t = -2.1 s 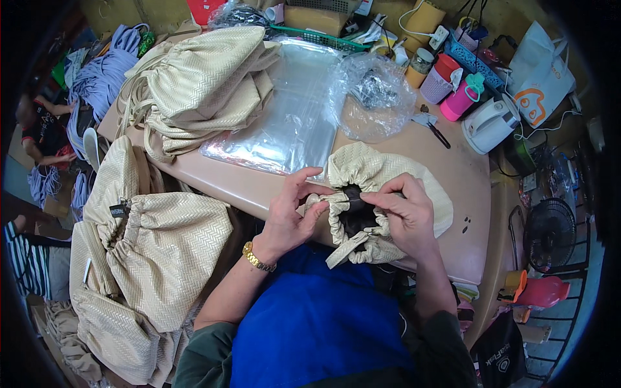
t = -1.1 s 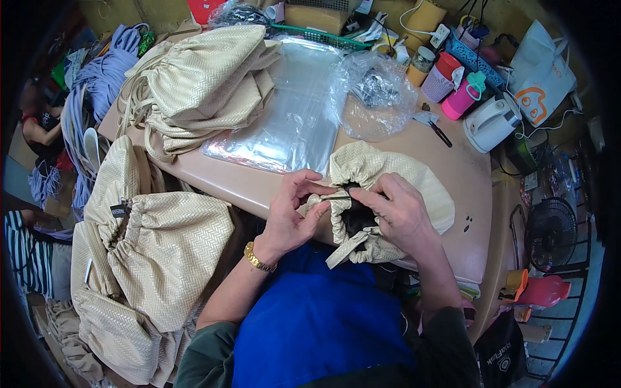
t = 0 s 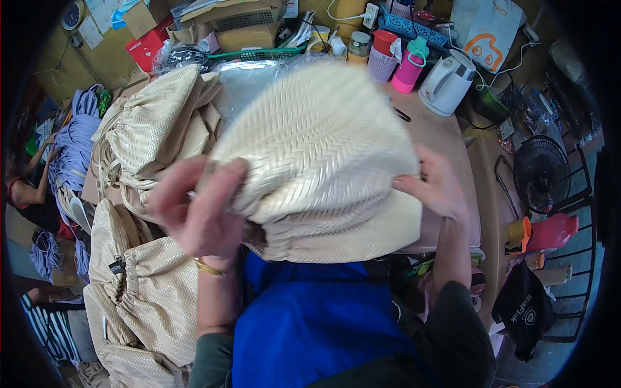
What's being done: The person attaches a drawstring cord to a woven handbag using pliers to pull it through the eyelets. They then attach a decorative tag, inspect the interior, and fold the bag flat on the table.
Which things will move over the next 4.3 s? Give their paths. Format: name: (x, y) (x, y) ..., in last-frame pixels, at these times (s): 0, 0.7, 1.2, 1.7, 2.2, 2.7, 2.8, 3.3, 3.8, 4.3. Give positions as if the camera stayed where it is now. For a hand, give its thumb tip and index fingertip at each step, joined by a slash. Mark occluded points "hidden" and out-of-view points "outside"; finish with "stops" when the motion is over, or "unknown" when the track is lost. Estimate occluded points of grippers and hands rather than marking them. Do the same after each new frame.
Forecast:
cream woven drawstring handbag: (320, 170) (296, 178) (334, 78) (194, 74) (296, 192) (289, 194) (297, 195) (290, 199) (300, 197) (302, 195)
left hand: (240, 173)/(231, 159) (258, 206)/(240, 192) (213, 193)/(217, 179) (151, 213)/(191, 172) (272, 263)/(259, 228) (251, 250)/(257, 245) (253, 253)/(261, 249) (320, 218)/(309, 183) (311, 236)/(297, 196) (281, 115)/(271, 95)
right hand: (389, 185)/(384, 157) (341, 163)/(340, 167) (371, 6)/outside (308, 68)/(284, 31) (369, 198)/(361, 172) (374, 206)/(355, 196) (370, 217)/(355, 209) (284, 130)/(295, 130) (291, 134)/(283, 122) (320, 92)/(321, 88)

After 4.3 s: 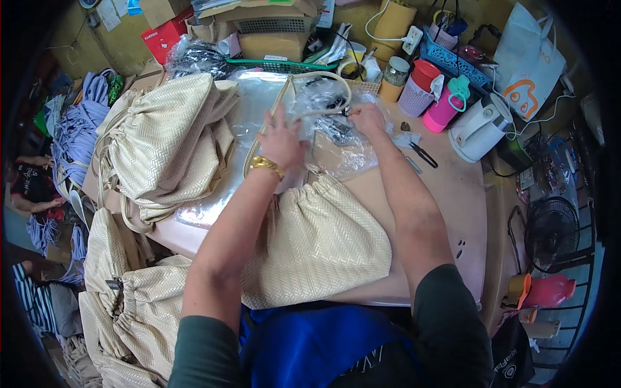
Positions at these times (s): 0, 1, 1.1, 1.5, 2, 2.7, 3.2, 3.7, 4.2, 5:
black brand hang tag: hidden hidden hidden (362, 114) hidden hidden hidden (326, 205) (311, 212) (314, 195)
left hand: (305, 143)/(297, 117) (331, 128)/(334, 110) (339, 146)/(342, 134) (328, 173)/(305, 180) (321, 176)/(321, 169) (319, 168)/(322, 166) (304, 156)/(303, 160) (304, 158)/(302, 165) (304, 168)/(301, 176) (296, 172)/(289, 161)
right hand: (348, 119)/(351, 114) (367, 44)/(365, 47) (366, 46)/(365, 48) (357, 90)/(356, 93) (342, 167)/(341, 166) (334, 165)/(333, 162) (341, 165)/(347, 167) (322, 179)/(314, 176) (311, 170)/(309, 169) (313, 171)/(311, 170)

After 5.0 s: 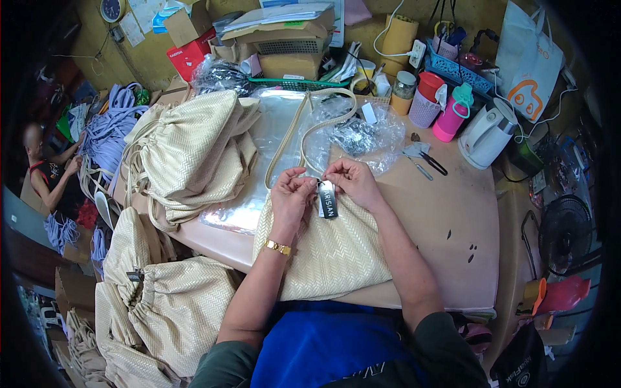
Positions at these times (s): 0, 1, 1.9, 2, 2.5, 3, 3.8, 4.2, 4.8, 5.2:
cream woven drawstring handbag: (328, 244) (323, 246) (330, 243) (327, 244) (316, 236) (314, 265) (320, 265) (329, 267) (307, 266) (305, 262)
black brand hang tag: (328, 201) (318, 198) (328, 195) (322, 202) (324, 203) (320, 207) (312, 213) stops
black thread snips: (434, 163) (434, 163) (434, 163) (434, 163) (434, 163) (434, 163) (434, 163) (417, 186) (361, 253) (377, 237)
left hand: (312, 179)/(305, 170) (315, 182)/(301, 170) (327, 208)/(316, 196) (325, 215)/(318, 209) (329, 219)/(324, 209) (311, 192)/(313, 196) (299, 208)/(292, 192) (325, 244)/(328, 232) (328, 248)/(325, 231) (330, 250)/(331, 238)
right hand: (327, 179)/(326, 178) (323, 182)/(325, 180) (334, 153)/(330, 150) (323, 112)/(313, 108) (300, 68)/(295, 54) (332, 200)/(329, 156) (348, 271)/(348, 273) (438, 164)/(441, 159) (344, 247)/(346, 239) (343, 244)/(347, 241)

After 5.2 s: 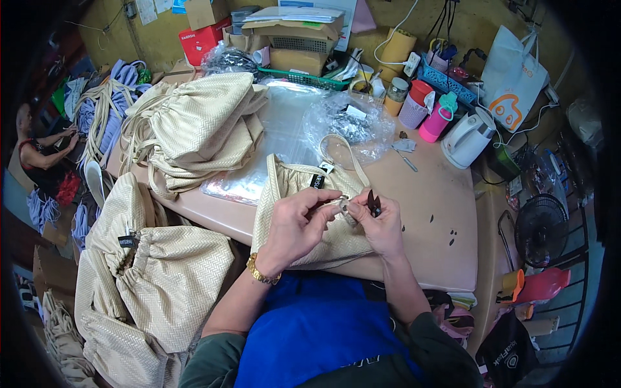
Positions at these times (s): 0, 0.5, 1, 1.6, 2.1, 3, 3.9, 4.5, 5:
black thread snips: (374, 204) (414, 214) (378, 212) (368, 205) (366, 203) (355, 209) (349, 208) (354, 207) (365, 209)
left hand: (335, 209)/(336, 200) (328, 199)/(329, 200) (339, 208)/(332, 209) (332, 208)/(338, 189) (334, 208)/(330, 205) (323, 200)/(328, 204) (327, 202)/(327, 198) (334, 217)/(332, 221) (336, 206)/(332, 202)
right hand: (346, 206)/(349, 204) (393, 216)/(391, 223) (358, 200)/(365, 201) (350, 208)/(349, 198) (344, 203)/(341, 199) (356, 219)/(360, 201) (351, 215)/(355, 200) (355, 211)/(364, 195) (345, 211)/(346, 190)

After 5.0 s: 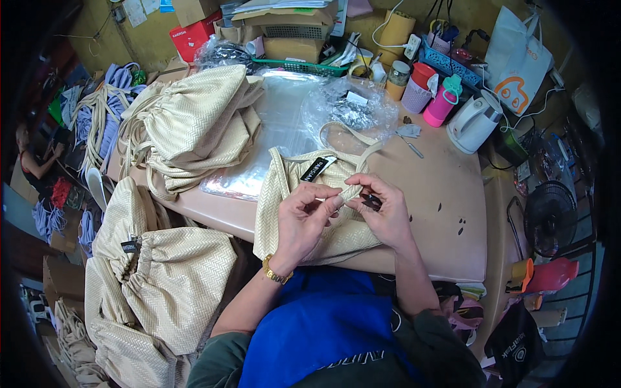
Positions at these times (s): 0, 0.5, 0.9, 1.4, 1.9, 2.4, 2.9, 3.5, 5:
black thread snips: (370, 201) (355, 199) (365, 207) (371, 218) (378, 203) (360, 208) (356, 205) (358, 206) (369, 196)
left hand: (339, 200)/(335, 195) (323, 191)/(323, 192) (331, 194)/(330, 194) (353, 228)/(350, 206) (344, 205)/(343, 202) (335, 191)/(338, 198) (336, 200)/(334, 200) (336, 213)/(332, 196) (326, 214)/(330, 194)
right hand: (349, 204)/(349, 182) (358, 210)/(360, 189) (348, 203)/(352, 200) (364, 223)/(359, 212) (360, 208)/(358, 205) (363, 220)/(367, 197) (357, 214)/(370, 215) (362, 205)/(354, 198) (370, 197)/(357, 187)

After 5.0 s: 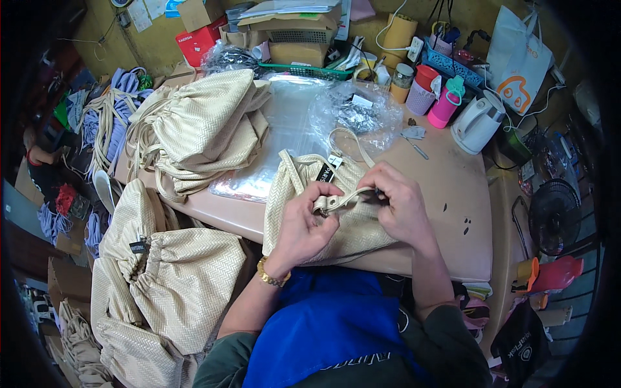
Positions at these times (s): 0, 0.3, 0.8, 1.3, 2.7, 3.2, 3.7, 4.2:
cream woven drawstring handbag: (328, 211) (325, 212) (325, 211) (328, 212) (326, 214) (337, 219) (348, 213) (269, 127)
black brand hang tag: (325, 174) (325, 174) (325, 174) (325, 174) (325, 174) (325, 174) (371, 177) hidden
black thread snips: (376, 196) (359, 183) (383, 202) (352, 210) (350, 205) (409, 171) (424, 171) (424, 171)
left hand: (334, 214)/(339, 195) (329, 239)/(352, 221) (347, 215)/(341, 178) (337, 214)/(332, 178) (323, 198)/(336, 197) (304, 171)/(301, 134) (325, 165)/(302, 101) (268, 149)/(295, 120)
right hand: (377, 197)/(365, 187) (356, 187)/(349, 179) (356, 199)/(362, 191) (346, 205)/(351, 200) (348, 212)/(355, 198) (411, 168)/(419, 156) outside (534, 153)/(528, 119)

